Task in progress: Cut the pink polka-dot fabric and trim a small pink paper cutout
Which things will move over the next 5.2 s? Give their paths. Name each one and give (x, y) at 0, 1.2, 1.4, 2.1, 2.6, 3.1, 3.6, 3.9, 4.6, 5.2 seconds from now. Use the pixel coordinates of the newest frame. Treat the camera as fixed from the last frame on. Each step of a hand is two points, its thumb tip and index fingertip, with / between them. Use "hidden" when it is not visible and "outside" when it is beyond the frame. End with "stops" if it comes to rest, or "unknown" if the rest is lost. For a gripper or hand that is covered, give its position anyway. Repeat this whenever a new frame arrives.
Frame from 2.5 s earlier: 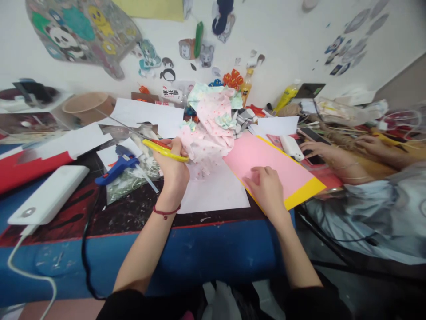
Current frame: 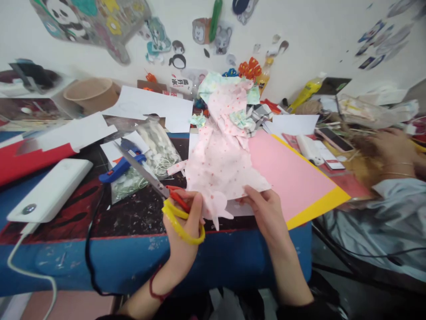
scissors with red and yellow handles: (165, 193) (164, 173) (163, 173) (161, 173) (160, 174) (159, 174) (159, 174) (159, 174) (165, 172) (168, 171)
small pink bow-shaped cutout: (216, 205) (204, 184) (202, 183) (202, 182) (202, 183) (201, 183) (201, 183) (202, 183) (205, 188) (208, 188)
left hand: (201, 194)/(193, 198) (196, 178)/(184, 179) (196, 177)/(184, 180) (195, 177)/(184, 181) (194, 177)/(182, 180) (194, 178)/(182, 181) (194, 178)/(183, 181) (194, 179)/(182, 181) (199, 179)/(188, 181) (200, 180)/(188, 181)
right hand: (243, 185)/(243, 189) (228, 198)/(224, 174) (231, 191)/(230, 174) (238, 184)/(237, 170) (233, 190)/(225, 176) (241, 186)/(241, 169) (235, 189)/(233, 171) (245, 186)/(247, 169) (246, 196)/(243, 177) (250, 184)/(256, 168)

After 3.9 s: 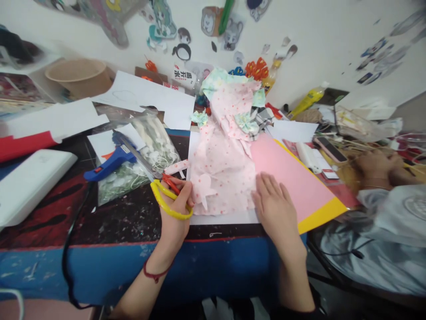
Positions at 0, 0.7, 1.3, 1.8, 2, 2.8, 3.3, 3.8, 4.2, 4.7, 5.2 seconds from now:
scissors with red and yellow handles: (156, 175) (163, 174) (167, 172) (165, 171) (165, 172) (169, 171) (225, 151) (233, 153) (240, 159) (243, 159) (219, 144)
small pink bow-shaped cutout: (203, 188) (208, 194) (211, 194) (208, 192) (208, 192) (217, 192) (234, 186) (247, 182) (247, 184) (252, 187) (246, 188)
left hand: (195, 183)/(181, 185) (201, 184)/(188, 185) (201, 184)/(188, 184) (199, 184)/(187, 184) (199, 183)/(190, 186) (206, 185)/(189, 183) (236, 175)/(226, 170) (228, 170)/(224, 167) (233, 174)/(232, 171) (234, 174)/(235, 165) (230, 165)/(223, 161)
right hand: (247, 192)/(249, 174) (247, 203)/(245, 183) (252, 191)/(258, 174) (244, 193)/(245, 175) (243, 196)/(241, 176) (224, 210)/(220, 194) (243, 207)/(240, 192) (266, 202)/(261, 202) (266, 203)/(262, 205) (267, 202)/(262, 206) (245, 196)/(246, 180)

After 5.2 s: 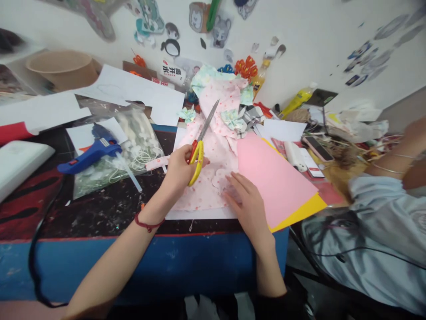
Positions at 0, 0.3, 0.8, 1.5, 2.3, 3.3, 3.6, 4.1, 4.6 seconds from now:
scissors with red and yellow handles: (200, 140) (203, 142) (206, 146) (207, 148) (209, 149) (210, 152) (212, 153) (199, 149) (193, 158)
small pink bow-shaped cutout: (224, 183) (219, 179) (216, 180) (218, 182) (218, 182) (218, 182) (218, 182) (225, 179) (235, 80)
left hand: (210, 161)/(203, 157) (207, 164)/(204, 158) (207, 166)/(204, 162) (207, 167)/(204, 163) (208, 169)/(206, 165) (210, 171)/(205, 169) (209, 170)/(206, 168) (197, 165)/(194, 156) (222, 119)/(210, 138)
right hand: (226, 192)/(228, 176) (219, 190)/(226, 170) (222, 192)/(217, 176) (220, 198)/(215, 182) (224, 191)/(228, 171) (225, 209)/(215, 196) (230, 191)/(229, 179) (223, 180)/(231, 180) (245, 90)/(258, 94)

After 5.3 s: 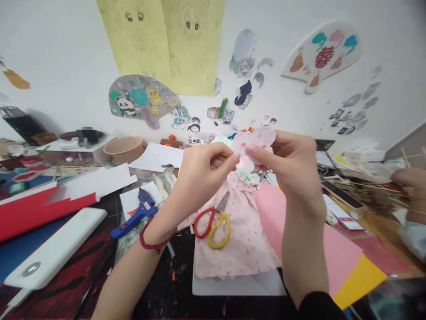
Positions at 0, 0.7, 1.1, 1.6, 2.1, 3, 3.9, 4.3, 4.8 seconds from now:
scissors with red and yellow handles: (218, 215) (218, 215) (218, 215) (218, 215) (218, 215) (218, 215) (221, 211) (195, 143) (237, 141)
small pink bow-shaped cutout: (252, 145) (251, 141) (258, 138) (265, 142) (279, 133) (286, 143) (356, 142) hidden hidden
left hand: (242, 157)/(238, 169) (237, 155)/(237, 167) (228, 143)/(233, 152) (241, 151)/(237, 156) (242, 150)/(247, 142) (247, 150)/(241, 154) (225, 214)/(217, 221) (227, 161)/(215, 160) (246, 164)/(233, 141)
right hand: (245, 150)/(251, 151) (246, 144)/(247, 149) (250, 141)/(252, 141) (241, 148)/(247, 153) (250, 142)/(255, 154) (241, 148)/(246, 147) (273, 153)/(281, 164) (318, 143)/(324, 160) (307, 128)/(314, 139)

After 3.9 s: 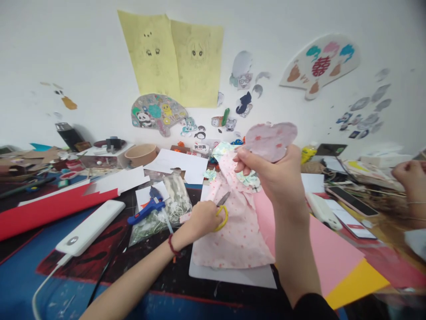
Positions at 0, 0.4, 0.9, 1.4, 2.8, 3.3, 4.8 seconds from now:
scissors with red and yellow handles: (219, 208) (192, 146) (222, 143) (229, 150) hidden (203, 134) (212, 135)
small pink bow-shaped cutout: (270, 141) (305, 138) (302, 133) (295, 130) (244, 145) (226, 169) (231, 159)
left hand: (222, 211)/(215, 217) (214, 160)/(207, 160) (228, 162)/(219, 144) (233, 168)/(221, 149) unknown
right hand: (237, 151)/(242, 159) (257, 143)/(264, 154) (257, 134)/(263, 141) (254, 134)/(259, 143) (230, 149)/(236, 156) (226, 164)/(227, 160) (236, 145)/(241, 147)

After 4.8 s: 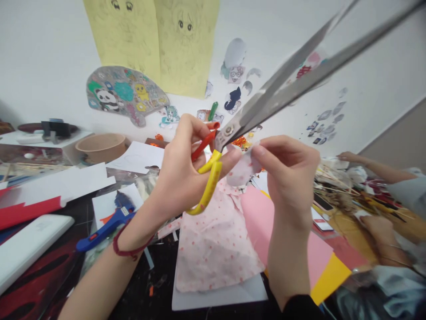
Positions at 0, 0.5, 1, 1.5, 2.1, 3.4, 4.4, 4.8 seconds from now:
scissors with red and yellow handles: (227, 132) (251, 156) (251, 157) (251, 157) (252, 159) (253, 160) (233, 139) (225, 137)
small pink bow-shaped cutout: (243, 167) (258, 139) (256, 137) (257, 137) (258, 138) (260, 140) (261, 174) (250, 163)
left hand: (240, 160)/(210, 144) (246, 176)/(229, 150) (246, 176)/(229, 155) (250, 178)/(230, 158) (247, 179)/(232, 161) (256, 181)/(229, 168) (251, 163)/(218, 156) (252, 161)/(220, 151)
right hand: (250, 148)/(255, 152) (301, 141)/(299, 145) (300, 142)/(295, 146) (299, 143)/(297, 148) (298, 144)/(301, 147) (305, 145)/(306, 150) (279, 154)/(283, 159) (249, 156)/(252, 151)

